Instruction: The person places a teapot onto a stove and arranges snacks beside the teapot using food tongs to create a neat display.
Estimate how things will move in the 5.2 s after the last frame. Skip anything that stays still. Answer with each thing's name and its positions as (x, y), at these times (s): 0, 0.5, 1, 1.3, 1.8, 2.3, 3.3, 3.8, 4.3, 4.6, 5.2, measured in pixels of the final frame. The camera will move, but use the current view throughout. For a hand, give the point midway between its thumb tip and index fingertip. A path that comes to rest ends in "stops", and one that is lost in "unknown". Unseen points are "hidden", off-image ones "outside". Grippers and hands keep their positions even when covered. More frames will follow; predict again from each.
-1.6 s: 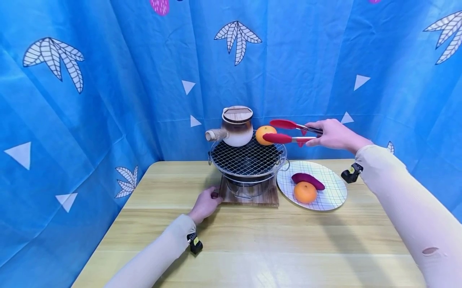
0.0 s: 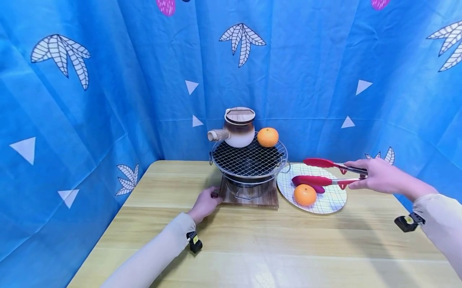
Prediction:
red-tipped metal food tongs: (338, 174) (337, 185) (335, 188) (335, 190) (335, 189) (337, 184) (342, 155) (330, 145) (309, 141) (295, 139) (282, 142)
orange mandarin: (305, 195) (305, 195) (305, 195) (305, 195) (305, 195) (304, 188) (304, 160) (293, 151) (273, 148) (261, 147) (250, 151)
right hand: (344, 177) (343, 187) (342, 191) (341, 193) (341, 193) (343, 187) (350, 158) (337, 147) (315, 142) (300, 141) (286, 143)

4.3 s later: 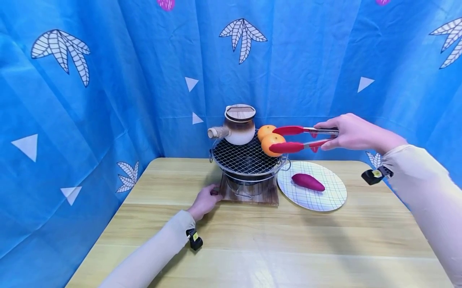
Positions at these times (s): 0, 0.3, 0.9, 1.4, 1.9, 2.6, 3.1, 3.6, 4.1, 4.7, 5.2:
red-tipped metal food tongs: (309, 138) (295, 136) (282, 139) (278, 140) (279, 141) (301, 144) (329, 152) (340, 164) (341, 172) (337, 180) (333, 180)
orange mandarin: (273, 145) (261, 144) (250, 149) (247, 149) stops
right hand: (316, 139) (301, 138) (286, 140) (283, 141) (285, 141) (308, 146) (335, 154) (346, 165) (345, 175) (342, 183) (338, 184)

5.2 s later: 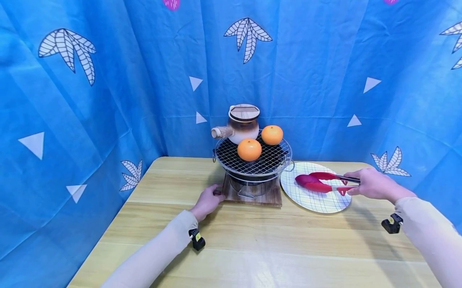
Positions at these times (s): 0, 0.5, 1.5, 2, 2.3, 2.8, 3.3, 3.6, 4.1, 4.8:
red-tipped metal food tongs: (338, 182) (339, 181) (352, 159) (347, 151) (338, 148) (318, 144) (305, 143) (303, 143) (299, 144) (298, 146)
purple sweet potato: (311, 182) (312, 180) (317, 156) (311, 149) (301, 146) (283, 143) (271, 142) (270, 141) (267, 143) (266, 147)
right hand: (342, 186) (345, 185) (360, 163) (355, 154) (347, 150) (326, 146) (312, 146) (309, 146) (305, 147) (304, 148)

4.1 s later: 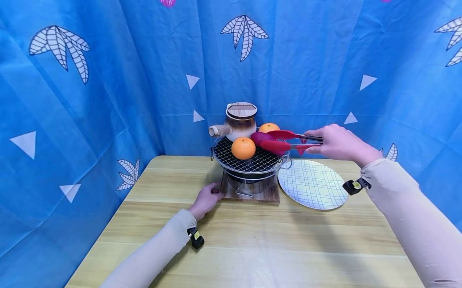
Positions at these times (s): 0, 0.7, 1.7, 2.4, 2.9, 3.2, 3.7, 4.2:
red-tipped metal food tongs: (297, 142) (296, 144) (326, 145) (342, 153) (348, 162) (351, 165) (354, 171) (354, 177)
right hand: (302, 145) (302, 145) (333, 149) (350, 158) (354, 166) (358, 169) (362, 175) (359, 181)

